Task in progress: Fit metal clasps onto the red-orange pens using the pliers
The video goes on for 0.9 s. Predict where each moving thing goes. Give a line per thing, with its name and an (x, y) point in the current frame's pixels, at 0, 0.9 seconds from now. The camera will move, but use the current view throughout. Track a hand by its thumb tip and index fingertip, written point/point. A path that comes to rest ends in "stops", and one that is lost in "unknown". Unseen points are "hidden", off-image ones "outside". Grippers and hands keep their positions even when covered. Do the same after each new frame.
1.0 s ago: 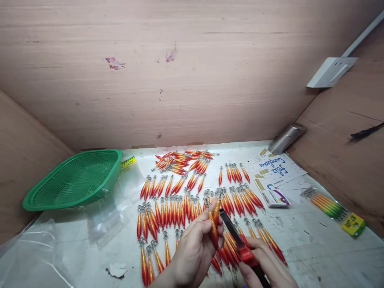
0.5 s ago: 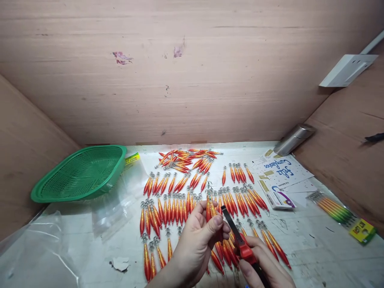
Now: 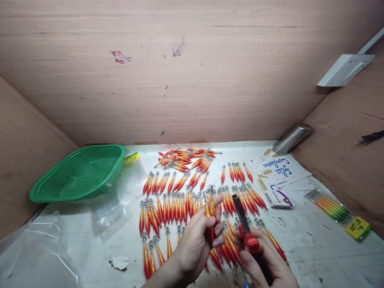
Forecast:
red-orange pen-shaped lure: (211, 216) (260, 226)
left hand: (218, 219)/(217, 195) (218, 170)/(213, 167)

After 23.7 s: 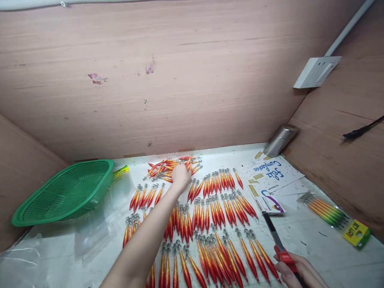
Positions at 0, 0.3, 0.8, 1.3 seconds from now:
red-orange pen-shaped lure: hidden hidden (197, 223) (194, 230)
left hand: (192, 171)/(187, 167) (192, 161)/(189, 161) (198, 220)/(199, 220) (199, 231)/(191, 230)

